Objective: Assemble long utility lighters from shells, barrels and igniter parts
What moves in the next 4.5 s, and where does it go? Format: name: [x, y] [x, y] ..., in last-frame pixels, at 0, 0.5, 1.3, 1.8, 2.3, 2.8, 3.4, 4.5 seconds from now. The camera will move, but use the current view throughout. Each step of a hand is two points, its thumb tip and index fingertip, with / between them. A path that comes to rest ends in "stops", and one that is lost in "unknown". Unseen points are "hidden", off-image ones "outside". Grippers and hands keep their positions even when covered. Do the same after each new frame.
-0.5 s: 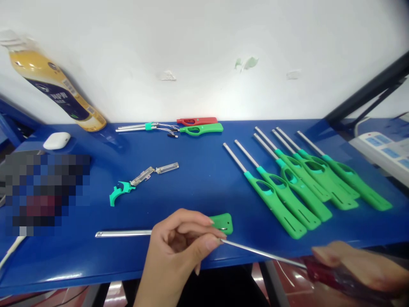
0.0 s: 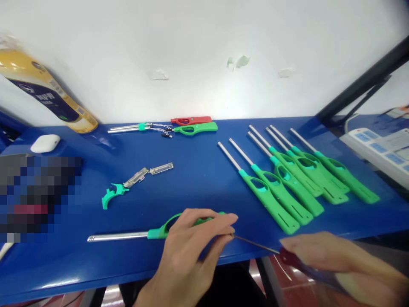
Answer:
assembled green utility lighter: [167, 229] [168, 227] hidden hidden [158, 232] [156, 231] stops
red-handled screwdriver: hidden [250, 234] hidden hidden [215, 219] [218, 203] [213, 199] [217, 203]
left hand: [227, 230]/[240, 226] [222, 219]/[232, 209] unknown

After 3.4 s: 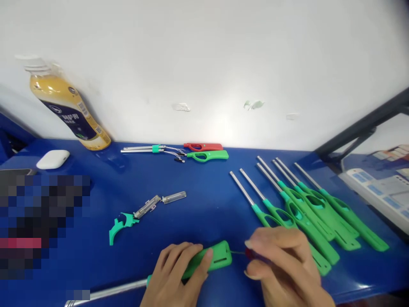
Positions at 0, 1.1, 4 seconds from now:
assembled green utility lighter: [167, 275] [167, 274] [260, 245]
green lower shell half: [208, 157] [208, 157] [197, 229]
green upper shell half: [210, 154] [210, 154] [201, 224]
left hand: [195, 269]/[211, 254] [195, 266]/[212, 252] [128, 268]/[140, 255]
right hand: [255, 256]/[249, 245] [259, 255]/[247, 240] [212, 224]/[206, 213]

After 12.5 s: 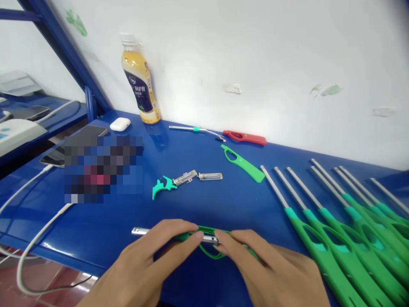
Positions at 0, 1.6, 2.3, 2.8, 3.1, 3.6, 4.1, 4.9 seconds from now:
green lower shell half: [225, 240] [224, 233] [226, 231] [228, 231] stops
metal barrel with teal collar and wires: [189, 236] [170, 221] [171, 219] [171, 221] stops
left hand: [156, 249]/[202, 241] [153, 227]/[184, 222] [155, 227]/[184, 224] [151, 228]/[183, 223] [152, 230]/[183, 224] [182, 220]/[199, 218] [181, 219]/[199, 225] [181, 222]/[199, 228]

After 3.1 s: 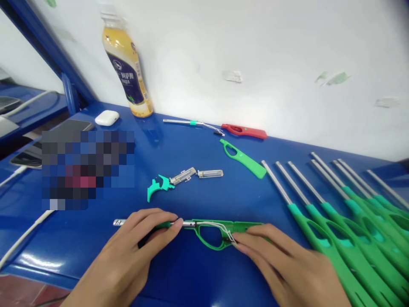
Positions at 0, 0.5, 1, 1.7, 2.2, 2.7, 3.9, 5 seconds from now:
green lower shell half: [231, 232] [233, 234] [233, 233] [235, 234] [231, 234] [233, 233] [237, 233] [240, 232]
teal plastic trigger: [153, 188] [153, 188] [153, 188] [153, 188] [152, 188] [150, 191] [223, 243] [224, 236]
left hand: [148, 235]/[183, 228] [181, 223]/[200, 220] [180, 223]/[201, 229] [180, 226]/[201, 231] [159, 192]/[161, 175] [148, 195]/[160, 183] [190, 237]/[221, 233] [207, 224]/[217, 219]
right hand: [252, 250]/[233, 243] [250, 247]/[231, 241] [257, 248]/[235, 243] [252, 245]/[233, 240] [254, 244]/[234, 239] [251, 244]/[235, 238] [255, 249]/[239, 246] [245, 246]/[231, 234]

